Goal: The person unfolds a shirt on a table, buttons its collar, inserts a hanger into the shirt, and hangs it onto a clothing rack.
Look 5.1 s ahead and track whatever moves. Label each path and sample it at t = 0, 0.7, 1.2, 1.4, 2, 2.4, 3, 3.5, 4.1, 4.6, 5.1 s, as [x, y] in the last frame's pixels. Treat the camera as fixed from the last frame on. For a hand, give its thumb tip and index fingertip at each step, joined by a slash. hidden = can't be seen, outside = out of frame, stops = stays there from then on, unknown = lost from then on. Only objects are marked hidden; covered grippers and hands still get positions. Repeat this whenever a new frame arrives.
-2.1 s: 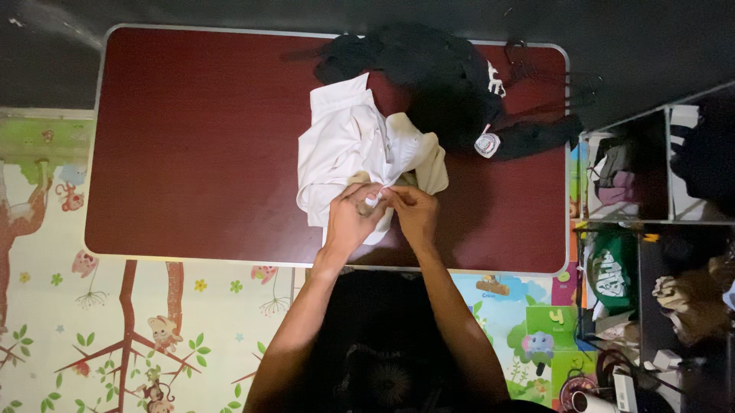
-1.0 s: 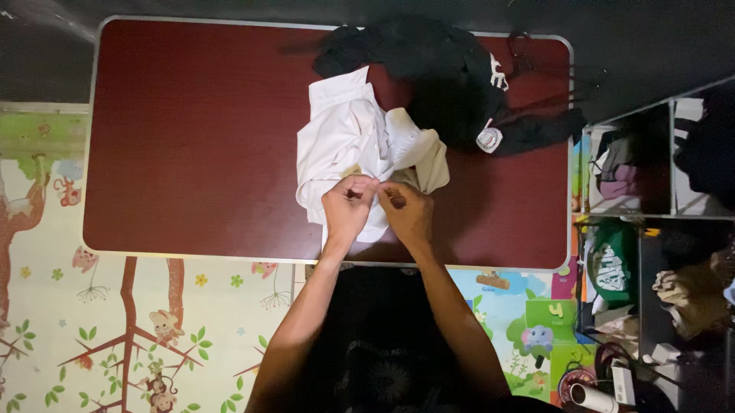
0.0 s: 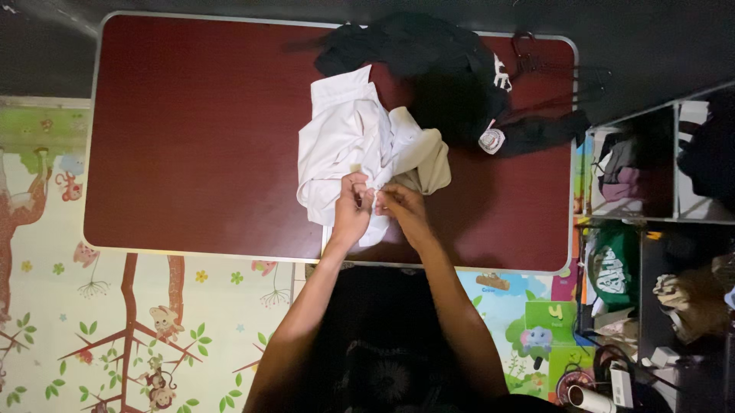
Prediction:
left hand: [374, 188]/[368, 177] [381, 194]/[373, 186] [366, 184]/[364, 184] [353, 177]/[352, 175] [375, 185]/[372, 179] [370, 184]/[367, 181] [374, 198]/[371, 193] [373, 196]/[374, 186] [371, 195]/[372, 187] [372, 192]/[372, 185] [377, 206]/[378, 204]
right hand: [383, 195]/[378, 191] [387, 193]/[385, 192] [395, 185]/[394, 183] [404, 176]/[400, 174] [385, 184]/[385, 177] [385, 190]/[384, 182] [383, 195]/[380, 191] [384, 194]/[383, 189] [381, 195]/[381, 194] [379, 196]/[379, 196] [391, 184]/[391, 176]

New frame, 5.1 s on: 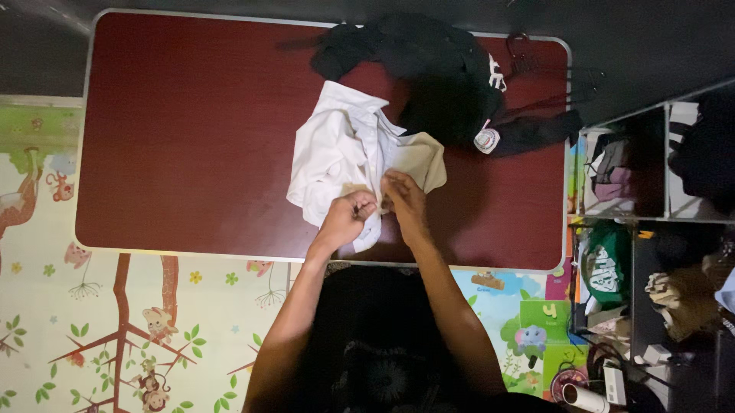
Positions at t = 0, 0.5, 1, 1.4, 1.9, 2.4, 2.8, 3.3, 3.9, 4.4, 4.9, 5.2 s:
left hand: [372, 205]/[373, 203] [369, 184]/[365, 192] [365, 185]/[360, 189] [345, 173]/[343, 168] [374, 185]/[371, 175] [370, 183]/[369, 179] [366, 182]/[365, 177] [367, 183]/[365, 180] [374, 193]/[369, 181] [365, 187]/[366, 181] [371, 187]/[371, 186] [377, 205]/[371, 198]
right hand: [385, 183]/[385, 175] [375, 201]/[385, 179] [388, 189]/[396, 178] [405, 175]/[417, 171] [380, 183]/[392, 175] [382, 181]/[391, 182] [378, 183]/[388, 184] [376, 191]/[385, 176] [375, 192]/[381, 174] [374, 191]/[380, 173] [374, 196]/[378, 172] [383, 187]/[393, 170]

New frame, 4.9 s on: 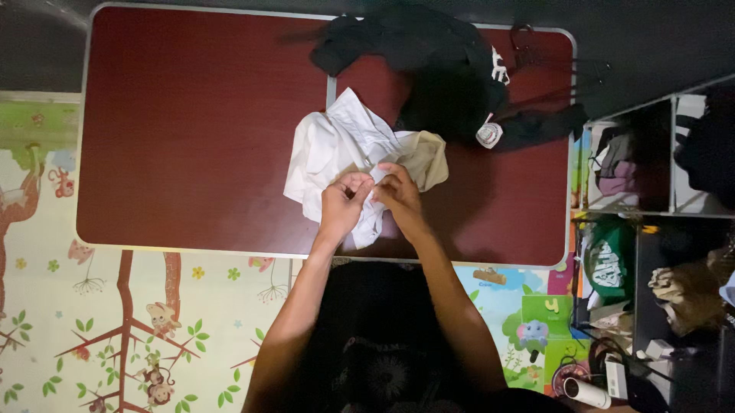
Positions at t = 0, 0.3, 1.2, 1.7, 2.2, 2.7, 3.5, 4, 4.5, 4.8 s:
white collared shirt: [358, 156] [359, 157] [364, 167] [362, 162] [363, 166] [362, 164] [360, 170] [358, 176] [364, 156] [362, 175]
left hand: [372, 182]/[372, 182] [378, 200]/[373, 194] [358, 168]/[362, 170] [359, 171]/[360, 168] [339, 174]/[343, 173] [361, 179]/[359, 186] [328, 201]/[314, 191] [330, 157]/[305, 132] [239, 116]/[246, 118] [255, 159]/[253, 161]
right hand: [375, 191]/[380, 167] [384, 183]/[395, 165] [412, 169]/[413, 160] [383, 179]/[399, 164] [398, 177]/[409, 168] [378, 185]/[391, 175] [397, 211]/[399, 194] [384, 183]/[389, 179] [506, 148]/[509, 141] [455, 190]/[461, 178]

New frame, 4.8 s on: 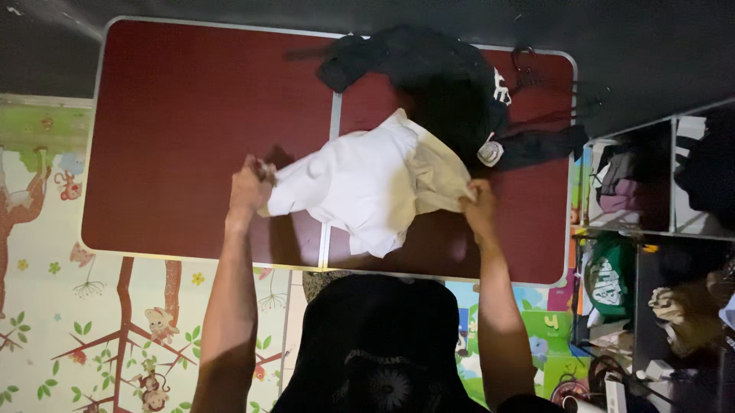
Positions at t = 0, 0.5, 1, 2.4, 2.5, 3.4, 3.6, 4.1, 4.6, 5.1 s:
white collared shirt: [370, 181] [369, 176] [353, 183] [346, 199] [347, 193] [351, 192] [351, 191] [354, 195] stops
left hand: [264, 162]/[262, 164] [349, 159]/[325, 139] [305, 170]/[301, 161] [325, 186]/[319, 179] [316, 172]/[312, 163] [310, 173]/[308, 170] [306, 169]/[306, 172] [321, 166]/[317, 170] [321, 156]/[328, 145] [341, 174]/[332, 158]
right hand: [461, 199]/[468, 187] [419, 177]/[427, 157] [400, 206]/[403, 175] [407, 184]/[417, 165] [421, 169]/[427, 159] [376, 219]/[387, 174] [385, 198]/[391, 185] [419, 165]/[414, 170] [421, 170]/[414, 171] [406, 178]/[416, 157]

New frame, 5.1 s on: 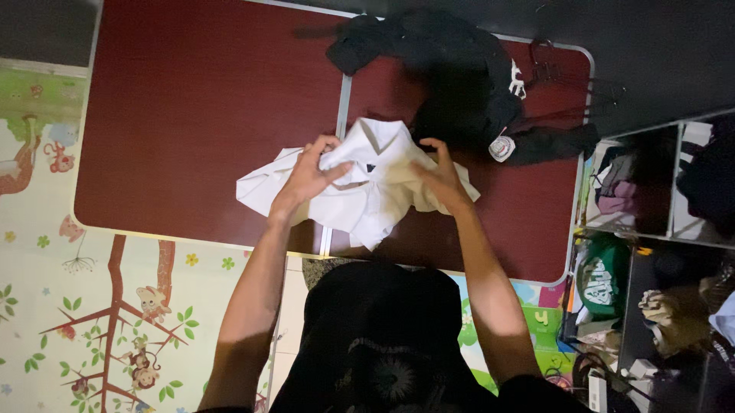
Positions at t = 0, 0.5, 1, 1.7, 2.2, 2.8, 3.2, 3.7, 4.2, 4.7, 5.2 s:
white collared shirt: [364, 184] [365, 184] [360, 175] [362, 177] [355, 181] [356, 183] [357, 184] [358, 187] [365, 194] [350, 252] [354, 302]
left hand: [348, 160]/[338, 143] [325, 194]/[326, 172] [283, 154]/[282, 145] [282, 156]/[287, 157] [321, 188]/[305, 171] [299, 179]/[300, 178] [305, 193]/[306, 191] [289, 212]/[291, 200] [273, 236]/[275, 233] [275, 295]/[265, 300] [230, 268]/[230, 260]
right hand: [412, 166]/[423, 144] [428, 173]/[440, 157] [440, 175]/[443, 165] [479, 161]/[483, 161] [414, 193]/[413, 184] [424, 193]/[427, 184] [430, 199]/[430, 190] [458, 191]/[460, 185] [456, 249]/[454, 246] [416, 320]/[412, 316] [469, 300]/[470, 292]

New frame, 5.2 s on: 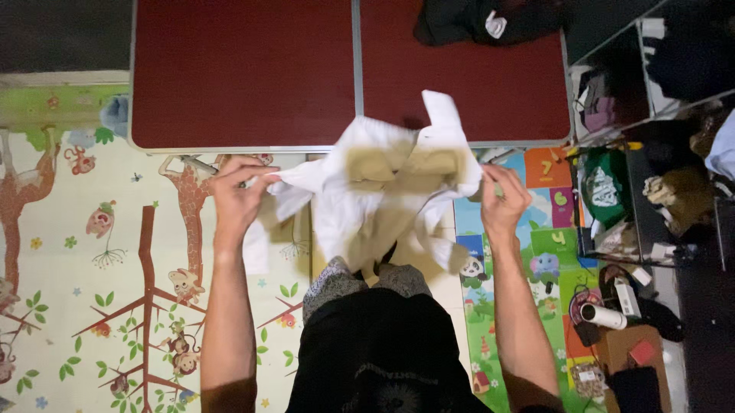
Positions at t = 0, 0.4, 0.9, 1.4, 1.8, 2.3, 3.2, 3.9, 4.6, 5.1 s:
white collared shirt: [385, 189] [372, 202] [370, 199] [372, 192] [372, 172] [358, 119] [352, 119] [355, 123] [362, 113] [362, 113]
left hand: [274, 174]/[273, 165] [279, 181]/[279, 178] [289, 184]/[283, 183] [288, 169]/[280, 171] [278, 148]/[272, 150] [260, 43]/[258, 49] [350, 104]/[318, 72] [332, 78]/[324, 67] [371, 118]/[375, 110] [421, 88]/[427, 82]
right hand: [482, 175]/[482, 166] [468, 178]/[464, 172] [467, 166]/[462, 161] [477, 153]/[470, 147] [485, 125]/[478, 119] [453, 27]/[448, 26] [382, 93]/[390, 69] [385, 57]/[389, 48] [416, 129]/[416, 117] [496, 82]/[493, 78]

